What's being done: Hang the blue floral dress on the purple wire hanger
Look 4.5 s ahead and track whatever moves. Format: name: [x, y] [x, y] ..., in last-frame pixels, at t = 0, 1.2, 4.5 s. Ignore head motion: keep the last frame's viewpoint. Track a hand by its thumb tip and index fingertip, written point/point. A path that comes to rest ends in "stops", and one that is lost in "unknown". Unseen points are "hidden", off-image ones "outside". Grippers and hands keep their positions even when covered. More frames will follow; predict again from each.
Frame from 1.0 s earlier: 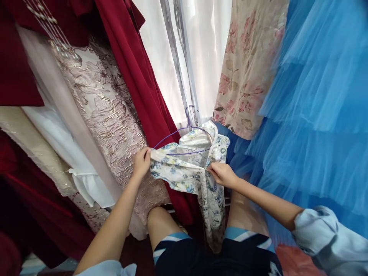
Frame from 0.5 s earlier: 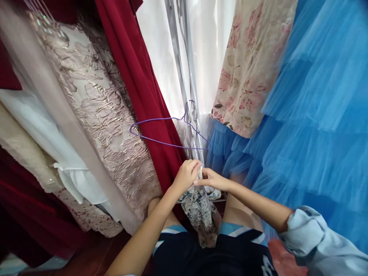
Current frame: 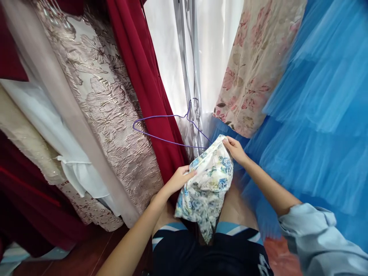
blue floral dress: [206, 186] [192, 161] [194, 167]
left hand: [199, 173]/[198, 174] [152, 129]/[157, 124] unknown
right hand: [223, 141]/[223, 146] [214, 130]/[213, 132] [204, 171]/[205, 172]

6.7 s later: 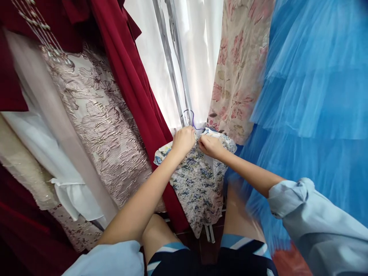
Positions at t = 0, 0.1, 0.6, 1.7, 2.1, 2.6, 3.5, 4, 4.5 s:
blue floral dress: [197, 178] [196, 176] [198, 188] [204, 205] [212, 200] [211, 194] [187, 183] [185, 185] [185, 190]
left hand: [193, 130]/[192, 134] [185, 128]/[186, 131] [159, 166]/[161, 169] [197, 163]/[197, 165] [202, 198]/[201, 197] [207, 200]/[207, 197] [153, 162]/[158, 159] [150, 161]/[154, 159] unknown
right hand: [200, 143]/[202, 146] [200, 150]/[201, 152] [198, 173]/[198, 172] [199, 179]/[201, 177] [201, 162]/[201, 158] [193, 160]/[194, 156] [204, 153]/[206, 155] stops

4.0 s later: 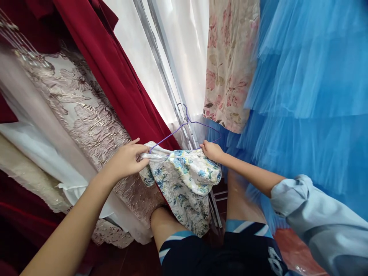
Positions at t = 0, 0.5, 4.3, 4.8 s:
right hand: [201, 146]/[204, 148] [202, 146]/[204, 148] [202, 182]/[194, 179] [193, 179]/[194, 180]

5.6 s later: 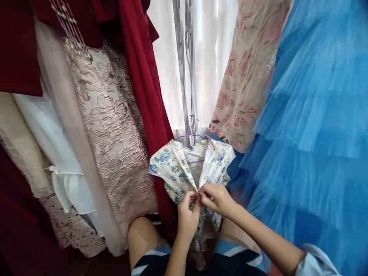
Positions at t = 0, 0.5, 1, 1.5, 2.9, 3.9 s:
blue floral dress: [193, 178] [193, 180] [192, 186] [192, 178] [209, 208] [189, 192]
left hand: [200, 201]/[199, 198] [198, 207]/[197, 211] [188, 153]/[189, 147] [179, 134]/[178, 135] [199, 210]/[200, 212] [142, 187]/[146, 189]
right hand: [203, 195]/[203, 198] [194, 146]/[193, 148] [198, 146]/[198, 148] [193, 155]/[194, 160] [218, 163]/[219, 165] [202, 154]/[202, 157]

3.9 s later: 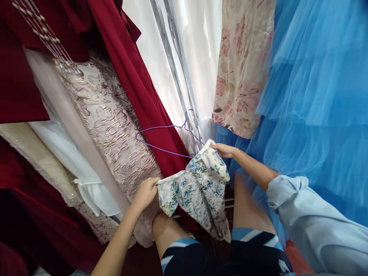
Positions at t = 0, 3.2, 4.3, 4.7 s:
blue floral dress: [200, 186] hidden [205, 178] [205, 169]
purple wire hanger: [175, 140] hidden [198, 135] [198, 135]
right hand: [208, 147]/[208, 150] [205, 205]/[195, 194] [205, 222]/[204, 223] [203, 222]/[199, 221]

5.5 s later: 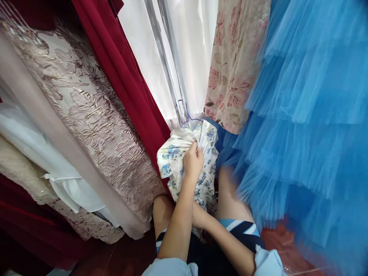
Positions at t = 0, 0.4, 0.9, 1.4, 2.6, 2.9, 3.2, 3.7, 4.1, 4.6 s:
left hand: [201, 149]/[200, 152] [186, 155]/[185, 152] [190, 160]/[190, 155] [191, 176]/[192, 169] [194, 180]/[196, 178] [193, 183]/[196, 182] [196, 182]/[198, 182] [201, 186]/[204, 186] [196, 182]/[200, 183] [188, 131]/[189, 135]

